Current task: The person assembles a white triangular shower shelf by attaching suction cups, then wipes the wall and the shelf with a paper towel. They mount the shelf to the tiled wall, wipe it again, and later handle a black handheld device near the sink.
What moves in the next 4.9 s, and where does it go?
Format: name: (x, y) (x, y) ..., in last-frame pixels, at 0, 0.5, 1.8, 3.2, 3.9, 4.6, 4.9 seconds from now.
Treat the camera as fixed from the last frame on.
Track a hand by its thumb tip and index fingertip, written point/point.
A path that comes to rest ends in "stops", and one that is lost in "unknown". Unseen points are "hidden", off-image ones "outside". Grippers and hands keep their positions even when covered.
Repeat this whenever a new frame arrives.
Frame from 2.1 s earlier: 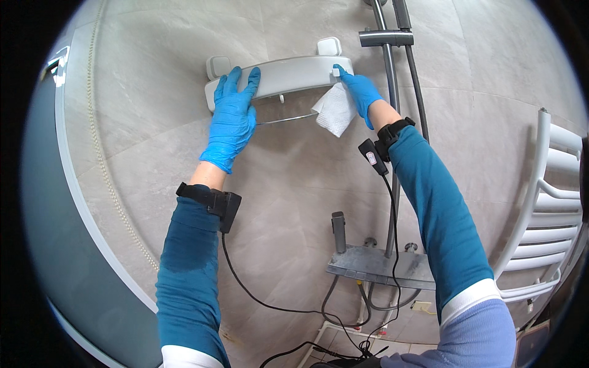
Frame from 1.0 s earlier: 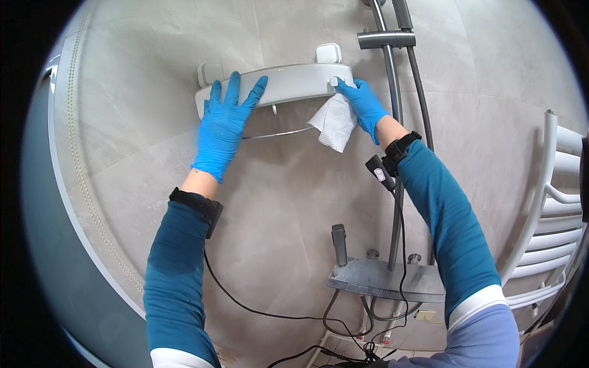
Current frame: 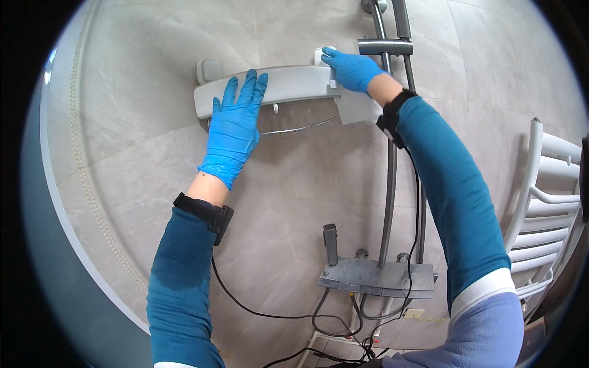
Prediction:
white paper towel: (355, 107) (362, 92) (210, 85) (331, 81) (324, 89) (347, 90) (353, 88)
left hand: (242, 117)/(263, 76) (240, 115)/(263, 77) (248, 110)/(247, 82) (206, 73)/(207, 57) (197, 71)/(204, 64) (207, 75)/(212, 67) (203, 75)/(208, 66)
right hand: (333, 64)/(326, 58) (331, 65)/(331, 62) (214, 68)/(210, 66) (317, 58)/(317, 57) (317, 58)/(317, 59) (324, 62)/(324, 60) (325, 64)/(326, 64)

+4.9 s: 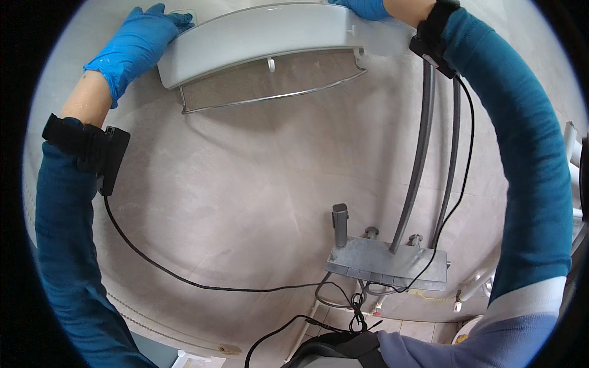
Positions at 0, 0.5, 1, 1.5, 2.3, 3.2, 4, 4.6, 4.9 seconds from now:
white paper towel: (383, 39) (372, 50) (373, 47) (397, 43) (384, 46) (392, 45) (385, 40) (360, 45) (388, 71)
left hand: (172, 31)/(181, 19) (136, 50)/(173, 28) (167, 33)/(186, 21) (175, 26)/(178, 21) (169, 29)/(181, 17) (164, 29)/(177, 19) (166, 30)/(182, 20) (168, 29)/(187, 19) (166, 50)/(210, 11)
right hand: (345, 5)/(346, 5) (356, 6)/(352, 7) (341, 8)/(334, 4) (352, 6)/(351, 1) (347, 7)/(338, 1) (348, 6)/(347, 4) (344, 6)/(344, 4) (345, 8)/(336, 3) (376, 21)/(355, 15)

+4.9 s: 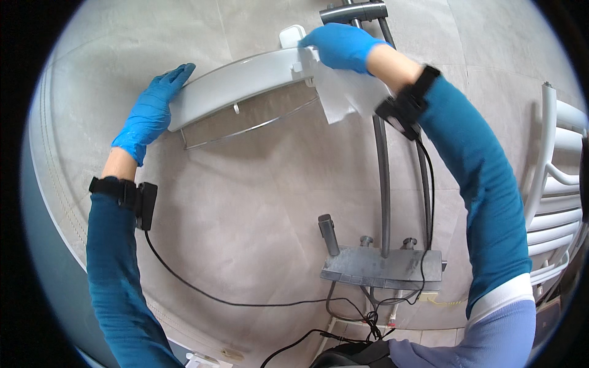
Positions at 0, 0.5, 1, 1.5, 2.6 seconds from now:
white paper towel: (342, 90) (309, 130) (303, 127) (303, 130) (324, 86)
left hand: (166, 101)/(192, 69) (203, 109)/(211, 65) (203, 108)/(212, 64) (202, 105)/(212, 62) (166, 93)/(178, 74)
right hand: (322, 49)/(306, 48) (310, 87)/(315, 85) (308, 84)/(311, 85) (310, 84)/(308, 87) (303, 44)/(289, 44)

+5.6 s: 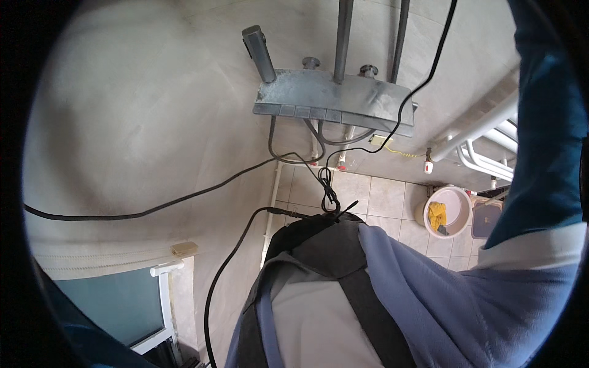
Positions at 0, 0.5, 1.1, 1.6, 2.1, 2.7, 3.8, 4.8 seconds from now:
white paper towel: hidden (381, 127) (412, 218) (474, 305) (474, 333) (495, 350) (476, 358) hidden

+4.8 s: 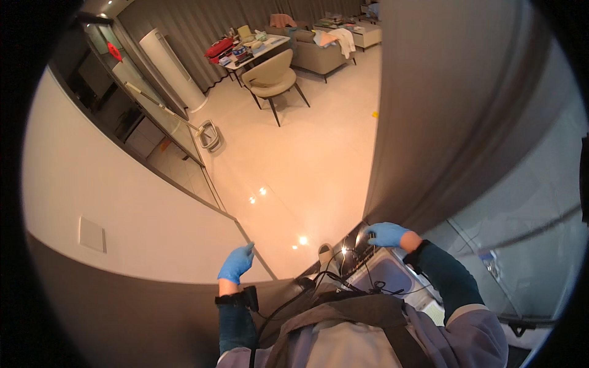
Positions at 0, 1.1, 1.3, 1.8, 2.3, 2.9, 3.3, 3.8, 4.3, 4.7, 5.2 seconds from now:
left hand: (253, 253)/(253, 243) (227, 172)/(227, 171) (229, 149)/(227, 148) (233, 108)/(229, 107) (243, 70)/(237, 70) (235, 67)/(230, 66) (232, 69)/(230, 66) (243, 66)/(242, 64) (245, 65)/(244, 64) (238, 61)/(237, 61) (234, 61)/(237, 62)
right hand: (370, 242)/(367, 232) (284, 129)/(281, 129) (284, 109)/(280, 110) (280, 78)/(277, 79) (273, 66)/(269, 66) (247, 61)/(245, 60) (245, 65)/(247, 63) (250, 68)/(254, 67) (247, 64)/(250, 68) (251, 63)/(252, 66) (237, 60)/(240, 62)

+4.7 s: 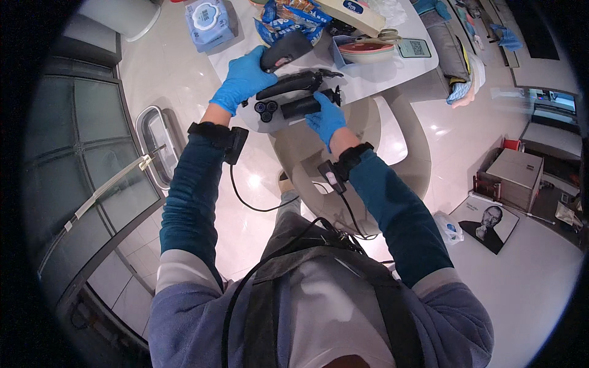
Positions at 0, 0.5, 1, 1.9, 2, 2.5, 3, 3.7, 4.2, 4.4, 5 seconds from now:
flat black handheld device: (285, 51) (262, 85) (216, 148) (214, 129) (211, 130) (174, 177) (194, 317) (207, 307) hidden hidden hidden
dark cylindrical shaver body: (306, 106) (282, 122) (232, 155) (229, 171) (232, 179) (212, 212) (232, 315) (225, 293) (247, 309) (253, 318) (253, 346)
black three-head electric shaver: (293, 85) (293, 85) (284, 86) (260, 160) (255, 165) (228, 190) (233, 295) (219, 277) (241, 298) (247, 308) (251, 337)
small rotary shaver head: (266, 110) (266, 110) (266, 110) (266, 110) (266, 110) (267, 101) (268, 94) (210, 164) (174, 205) (168, 233) (216, 325)
left hand: (274, 76)/(267, 54) (267, 107)/(272, 95) (218, 146)/(239, 131) (207, 168)/(238, 144) (208, 176)/(235, 152) (195, 196)/(221, 158) (212, 307)/(202, 266) (227, 298)/(208, 273) (255, 313)/(239, 303) (263, 320)/(251, 313) (264, 348)/(259, 343)
right hand: (317, 93)/(312, 101) (280, 110)/(287, 107) (287, 91)/(279, 74) (270, 168)/(251, 175) (268, 174)/(248, 187) (259, 129)/(258, 111) (271, 92)/(279, 81) (218, 160)/(209, 158) (178, 199)/(174, 202) (172, 225)/(170, 227) (216, 320)/(218, 323)

